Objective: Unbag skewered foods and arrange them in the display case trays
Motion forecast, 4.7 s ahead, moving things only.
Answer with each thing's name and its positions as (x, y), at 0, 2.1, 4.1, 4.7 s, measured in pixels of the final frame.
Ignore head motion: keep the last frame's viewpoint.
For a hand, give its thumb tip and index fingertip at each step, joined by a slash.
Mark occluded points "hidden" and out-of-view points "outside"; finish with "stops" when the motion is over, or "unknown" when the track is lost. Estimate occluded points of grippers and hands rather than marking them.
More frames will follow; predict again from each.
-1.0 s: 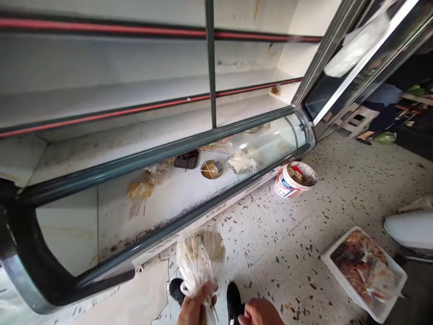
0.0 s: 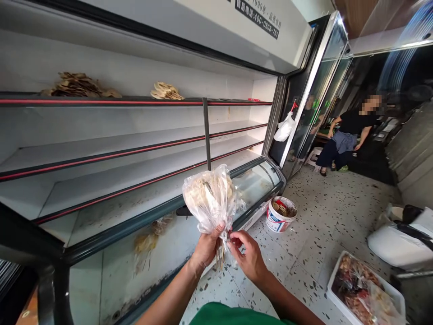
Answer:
clear plastic bag: (212, 202) (281, 205) (131, 198) (127, 208)
bunch of pale food skewers: hidden hidden (134, 201) (127, 213)
right hand: (230, 244)/(229, 239) (284, 230)/(285, 226) (161, 194)/(161, 195) (142, 214)/(144, 216)

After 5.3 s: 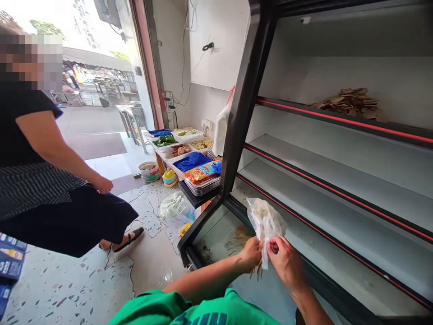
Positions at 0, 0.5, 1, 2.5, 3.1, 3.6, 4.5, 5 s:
clear plastic bag: (266, 224) (256, 221) (261, 224) (285, 222) (286, 221) (281, 213) (289, 227) (286, 219)
bunch of pale food skewers: (262, 227) (254, 222) (258, 224) (280, 225) (282, 223) (274, 217) (282, 231) (279, 225)
left hand: (273, 241)/(271, 249) (264, 240)/(262, 246) (268, 233)/(267, 240) (290, 237)/(286, 244) (290, 237)/(286, 244) (278, 225)/(273, 234) (282, 233)/(276, 242) (278, 226)/(275, 239)
right hand: (269, 243)/(269, 245) (264, 237)/(265, 237) (267, 243)/(270, 235) (306, 247)/(298, 255) (295, 236)/(295, 244) (325, 246)/(317, 230) (310, 217)/(306, 216) (289, 248)/(285, 240)

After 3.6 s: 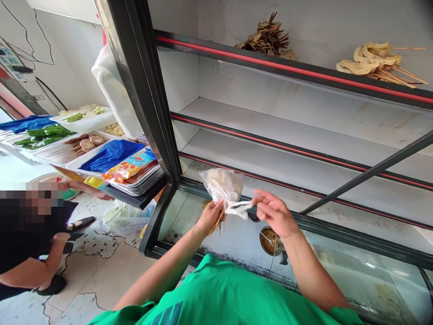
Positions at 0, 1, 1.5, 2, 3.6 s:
clear plastic bag: (224, 188) (234, 197) (229, 191) (226, 194) (217, 188)
bunch of pale food skewers: (221, 192) (228, 204) (225, 200) (223, 201) (216, 192)
right hand: (261, 204)/(255, 190) (249, 180)/(246, 180) (236, 218)/(231, 212) (259, 206)/(255, 204) (223, 208)/(217, 215)

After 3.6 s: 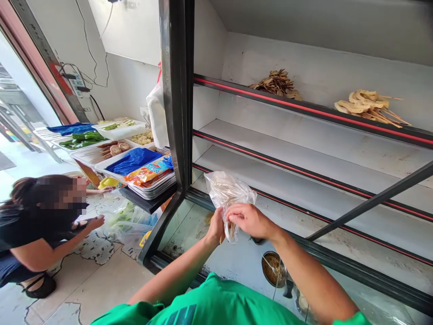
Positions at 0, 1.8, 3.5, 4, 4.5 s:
clear plastic bag: (229, 196) (223, 202) (216, 195) (220, 207) (235, 203)
bunch of pale food skewers: (226, 200) hidden hidden (217, 207) (233, 205)
right hand: (233, 214)/(227, 220) (222, 219)/(219, 218) unknown

